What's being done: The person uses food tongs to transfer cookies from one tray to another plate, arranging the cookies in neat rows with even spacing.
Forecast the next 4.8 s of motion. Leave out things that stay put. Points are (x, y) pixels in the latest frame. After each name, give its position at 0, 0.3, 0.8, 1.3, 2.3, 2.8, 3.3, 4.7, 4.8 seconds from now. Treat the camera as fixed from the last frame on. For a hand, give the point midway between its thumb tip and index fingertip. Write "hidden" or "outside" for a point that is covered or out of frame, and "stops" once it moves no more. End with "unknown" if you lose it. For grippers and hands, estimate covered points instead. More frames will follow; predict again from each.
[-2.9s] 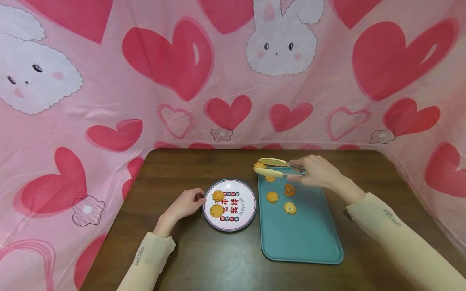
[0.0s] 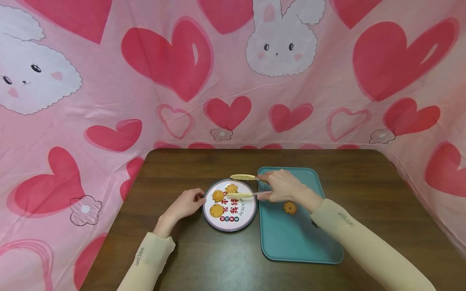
yellow-tipped metal tongs: (253, 187) (256, 181) (278, 175) (299, 182) (308, 191) (308, 191) (308, 191) (305, 184) (302, 183)
dark brown round cookie: (289, 190) (289, 190) (289, 190) (289, 190) (289, 190) (289, 190) (289, 187) (286, 180) (283, 179)
right hand: (257, 189) (263, 184) (288, 179) (310, 186) (318, 195) (317, 196) (318, 196) (314, 189) (312, 188)

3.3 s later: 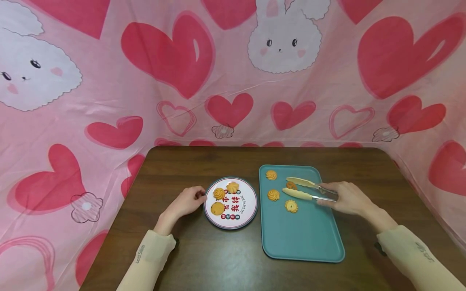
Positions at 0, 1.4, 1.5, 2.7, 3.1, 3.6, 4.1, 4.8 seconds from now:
yellow-tipped metal tongs: (310, 190) (307, 183) (304, 182) (263, 188) (255, 194) (252, 198) stops
dark brown round cookie: (291, 186) (287, 179) (284, 177) (246, 188) (237, 195) (234, 200) stops
right hand: (319, 195) (316, 188) (314, 187) (273, 193) (263, 196) (259, 199) stops

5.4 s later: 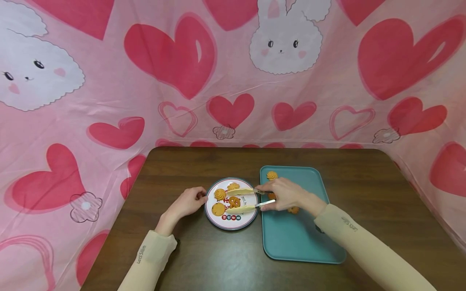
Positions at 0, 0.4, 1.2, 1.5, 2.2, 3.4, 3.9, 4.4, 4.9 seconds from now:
yellow-tipped metal tongs: (252, 200) (255, 193) (289, 187) (302, 196) (313, 208) (315, 210) (314, 211) (314, 209) (309, 202)
pale flower cookie with dark center dot: (293, 209) (293, 209) (293, 209) (293, 209) (293, 209) (292, 207) (292, 207) (292, 204) (287, 199)
right hand: (258, 200) (264, 194) (300, 192) (314, 199) (325, 211) (326, 217) (325, 217) (326, 215) (321, 208)

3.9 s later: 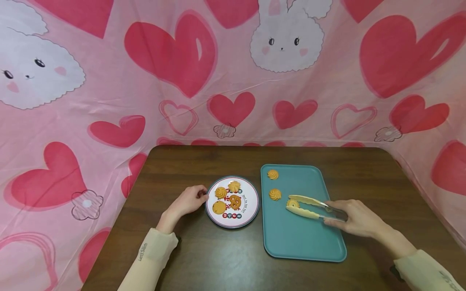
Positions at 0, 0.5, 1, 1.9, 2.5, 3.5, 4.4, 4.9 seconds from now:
yellow-tipped metal tongs: (315, 209) (315, 208) (310, 201) (276, 201) (258, 209) (253, 213) stops
pale flower cookie with dark center dot: (293, 205) (293, 203) (287, 198) (255, 202) (238, 213) (233, 216) stops
right hand: (326, 216) (327, 214) (322, 207) (286, 205) (267, 213) (261, 215) stops

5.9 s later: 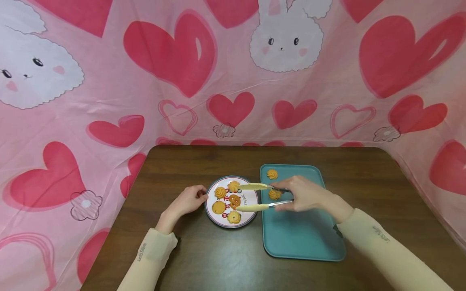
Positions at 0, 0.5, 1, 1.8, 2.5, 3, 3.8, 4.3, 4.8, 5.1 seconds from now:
yellow-tipped metal tongs: (263, 196) (279, 180) (288, 174) (291, 177) (291, 177) (291, 177) (289, 175) (277, 178) (267, 187) (264, 190)
golden swirl cookie: (272, 174) (272, 174) (272, 174) (272, 174) (272, 173) (272, 173) (270, 171) (257, 176) (249, 187) (248, 191)
right hand: (273, 199) (288, 183) (296, 178) (299, 180) (299, 181) (299, 181) (299, 179) (287, 183) (277, 190) (274, 193)

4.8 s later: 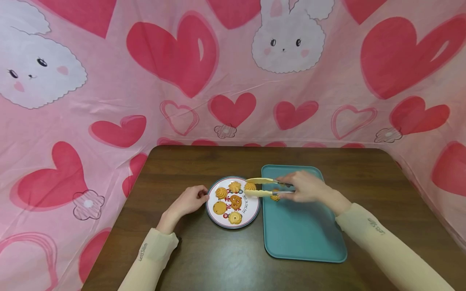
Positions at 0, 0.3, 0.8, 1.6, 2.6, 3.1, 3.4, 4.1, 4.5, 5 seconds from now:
yellow-tipped metal tongs: (269, 188) (266, 190) (265, 192) (264, 191) (270, 186) (288, 183) (292, 189) (296, 195) stops
right hand: (278, 191) (276, 194) (274, 194) (273, 194) (280, 189) (298, 187) (302, 191) (305, 198) stops

